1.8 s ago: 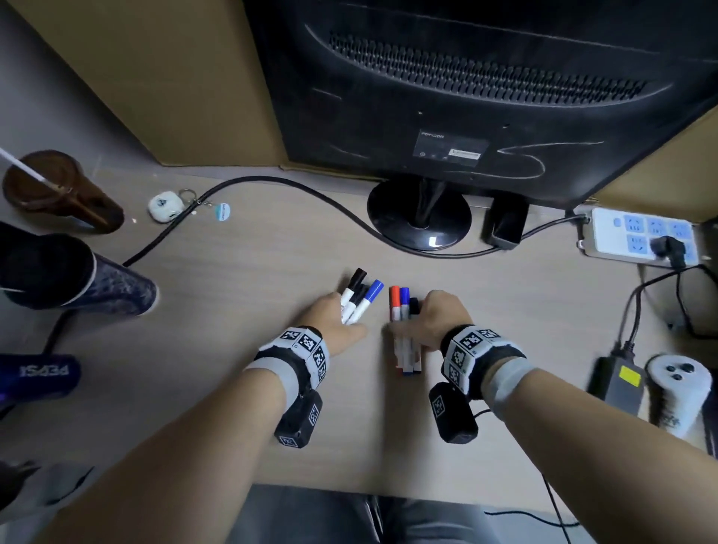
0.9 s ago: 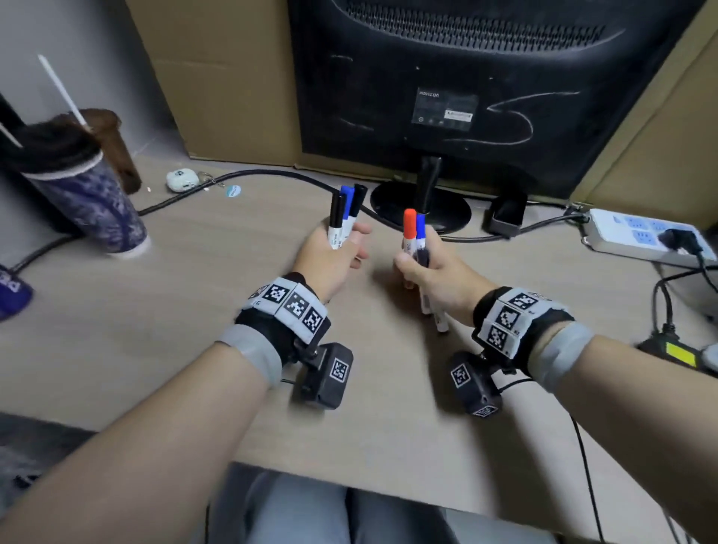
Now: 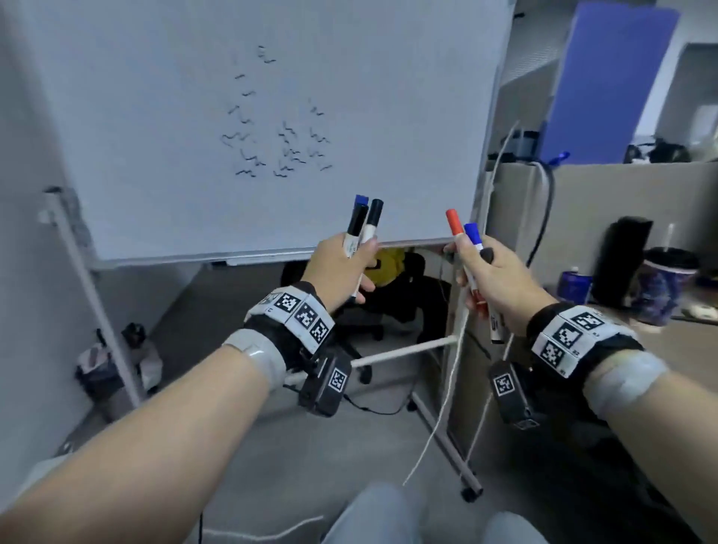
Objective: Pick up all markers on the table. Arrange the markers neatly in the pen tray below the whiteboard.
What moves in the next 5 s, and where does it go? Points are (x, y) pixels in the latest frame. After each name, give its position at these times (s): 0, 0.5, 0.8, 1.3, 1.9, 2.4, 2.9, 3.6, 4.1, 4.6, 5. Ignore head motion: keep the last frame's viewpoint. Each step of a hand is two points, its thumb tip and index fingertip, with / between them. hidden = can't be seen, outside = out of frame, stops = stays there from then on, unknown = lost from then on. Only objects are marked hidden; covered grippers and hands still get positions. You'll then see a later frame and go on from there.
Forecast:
red-capped marker: (464, 258) (304, 241) (262, 240) (255, 256) stops
blue-capped marker: (482, 264) (326, 239) (283, 234) (269, 242) (266, 239) (248, 240) (245, 258) (251, 260) (260, 260) stops
black-capped marker: (492, 296) (340, 261) (290, 231) (272, 237) (270, 234) hidden hidden hidden (272, 215) (269, 226) (256, 231)
black-capped marker: (368, 236) (191, 254) (200, 267) (198, 250) (207, 254) (197, 258) (203, 264) (210, 258) stops
blue-capped marker: (357, 228) (179, 253) (195, 267) (193, 253) (201, 258) (192, 262) (197, 268) (204, 262) (202, 258) (200, 260) (198, 262)
black-capped marker: (351, 240) (180, 268) (196, 280) (193, 263) (202, 267) (194, 272) (199, 277) stops
left hand: (374, 238)/(373, 247) (195, 263)/(202, 261) (208, 274)/(201, 271) (206, 256)/(210, 261) (213, 260)/(217, 262) (205, 266)/(210, 267) (210, 271)/(215, 272) (218, 267)/(223, 263) (215, 264)/(221, 259) (215, 264)/(220, 262) (212, 267)/(217, 264)
right hand: (462, 233)/(450, 251) (296, 242)/(306, 247) (260, 241)/(273, 246) (255, 253)/(261, 251) (249, 243)/(258, 243) (239, 238)/(248, 242) (244, 254)/(243, 251) (253, 252)/(253, 249) (257, 205)/(266, 210) (262, 228)/(250, 216) (252, 232)/(244, 222)

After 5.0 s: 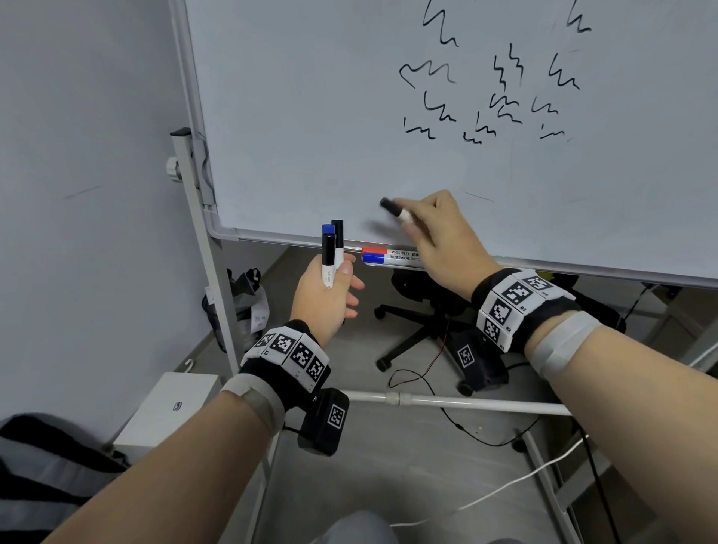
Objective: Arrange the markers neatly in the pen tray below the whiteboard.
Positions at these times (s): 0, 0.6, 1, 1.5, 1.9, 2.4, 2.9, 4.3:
black-capped marker: (413, 222) (397, 250) (404, 252) stops
black-capped marker: (339, 252) (339, 255) (352, 269) (486, 233) (537, 245) (518, 264) (543, 264) (543, 264)
blue-capped marker: (328, 252) (329, 254) (328, 250) (398, 271) (426, 280) (441, 294) (460, 269) (492, 270)
black-capped marker: (328, 266) (327, 269) (329, 264) (396, 268) (422, 283) (427, 293) (436, 282) (436, 281)
left hand: (344, 262)/(351, 257) (346, 265)/(344, 262) (353, 260)/(349, 261) (422, 258)/(433, 262) (445, 266)/(439, 278) (454, 271)/(455, 290) (457, 262)/(471, 278) (456, 268)/(450, 297)
right hand: (407, 223)/(398, 205) (395, 248)/(391, 241) (403, 235)/(400, 232) (475, 208)/(457, 221) (500, 246)/(502, 240) (489, 265)/(485, 257) (514, 235)/(502, 230) (494, 265)/(487, 260)

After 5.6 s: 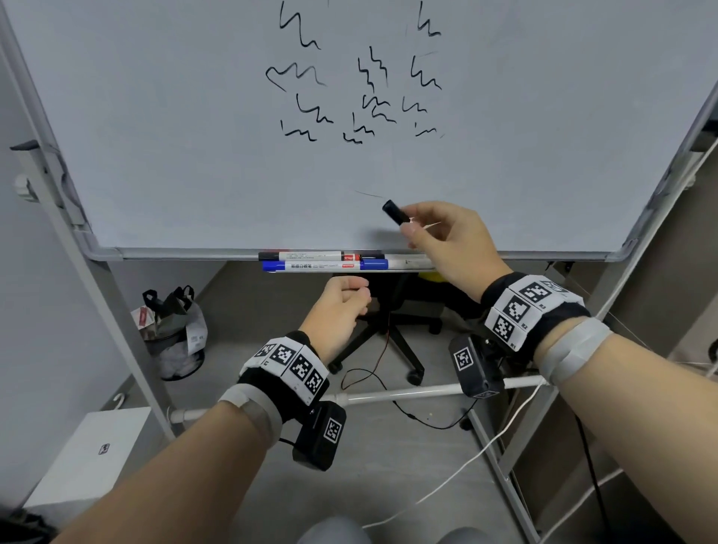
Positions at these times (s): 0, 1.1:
black-capped marker: (418, 228) (400, 254)
right hand: (406, 226)/(402, 215) (399, 240)/(396, 230)

